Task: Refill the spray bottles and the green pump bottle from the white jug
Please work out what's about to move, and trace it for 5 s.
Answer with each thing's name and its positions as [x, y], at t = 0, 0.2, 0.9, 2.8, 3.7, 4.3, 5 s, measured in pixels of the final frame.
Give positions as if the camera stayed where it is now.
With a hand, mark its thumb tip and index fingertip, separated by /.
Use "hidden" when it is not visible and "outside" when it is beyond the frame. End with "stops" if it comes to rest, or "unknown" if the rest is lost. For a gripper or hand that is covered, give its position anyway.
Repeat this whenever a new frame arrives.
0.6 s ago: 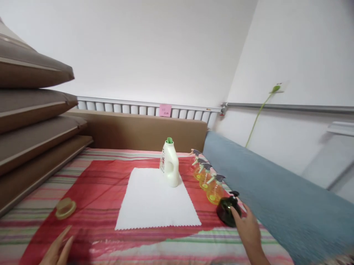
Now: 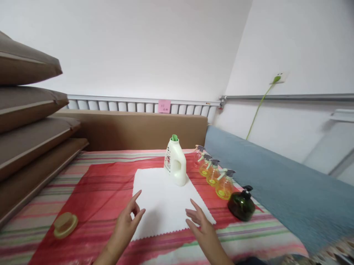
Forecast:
left hand: [143, 208]/[140, 191] [140, 201]/[139, 188] [115, 183]/[118, 202] [111, 184]/[120, 194] [114, 185]/[118, 203] [113, 185]/[123, 190] unknown
right hand: [189, 218]/[190, 201] [173, 199]/[178, 187] [164, 180]/[160, 199] [114, 217]/[117, 217] [169, 182]/[165, 203] [164, 182]/[162, 191] [174, 177]/[165, 185]

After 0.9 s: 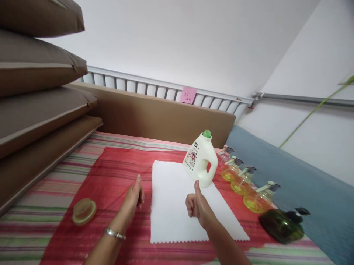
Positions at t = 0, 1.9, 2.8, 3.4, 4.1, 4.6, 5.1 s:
left hand: [139, 175]/[142, 197] [137, 176]/[145, 188] [139, 177]/[143, 198] [139, 178]/[146, 183] unknown
right hand: [198, 182]/[194, 204] [151, 224]/[150, 222] [205, 185]/[200, 209] [199, 185]/[193, 193] [218, 183]/[200, 188] [217, 186]/[206, 185] [206, 178]/[202, 196]

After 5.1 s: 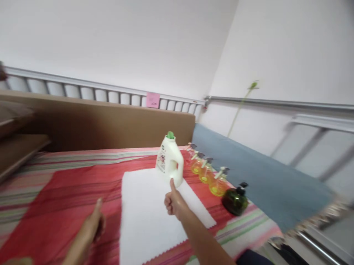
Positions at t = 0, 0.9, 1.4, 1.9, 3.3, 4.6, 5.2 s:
white detergent jug with green spout: [170, 160] [170, 160] [170, 160] [170, 160] [170, 160] [169, 163] [157, 195]
right hand: [172, 180]/[170, 200] [173, 187]/[174, 210] [225, 218]/[227, 229] [243, 192]/[246, 188] [252, 205]/[248, 198] [170, 165]/[170, 165] [153, 223]/[150, 219]

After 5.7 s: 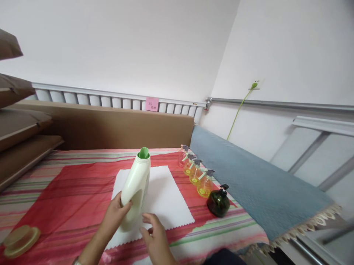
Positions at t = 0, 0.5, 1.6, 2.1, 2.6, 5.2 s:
dark green pump bottle: [218, 202] [218, 202] [218, 202] [218, 202] [218, 202] [208, 217]
left hand: [132, 199]/[130, 194] [122, 198]/[122, 192] [104, 239]/[91, 216] [101, 241]/[92, 217] [99, 236]/[74, 211] unknown
right hand: [144, 229]/[143, 214] [155, 244]/[152, 236] [153, 245]/[152, 231] [152, 230]/[153, 213] [166, 214]/[179, 188] [206, 219]/[216, 200]

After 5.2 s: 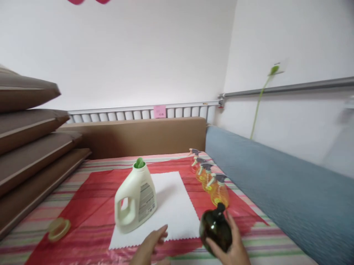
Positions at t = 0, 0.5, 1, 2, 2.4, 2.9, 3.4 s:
dark green pump bottle: [216, 231] outside outside outside outside outside outside

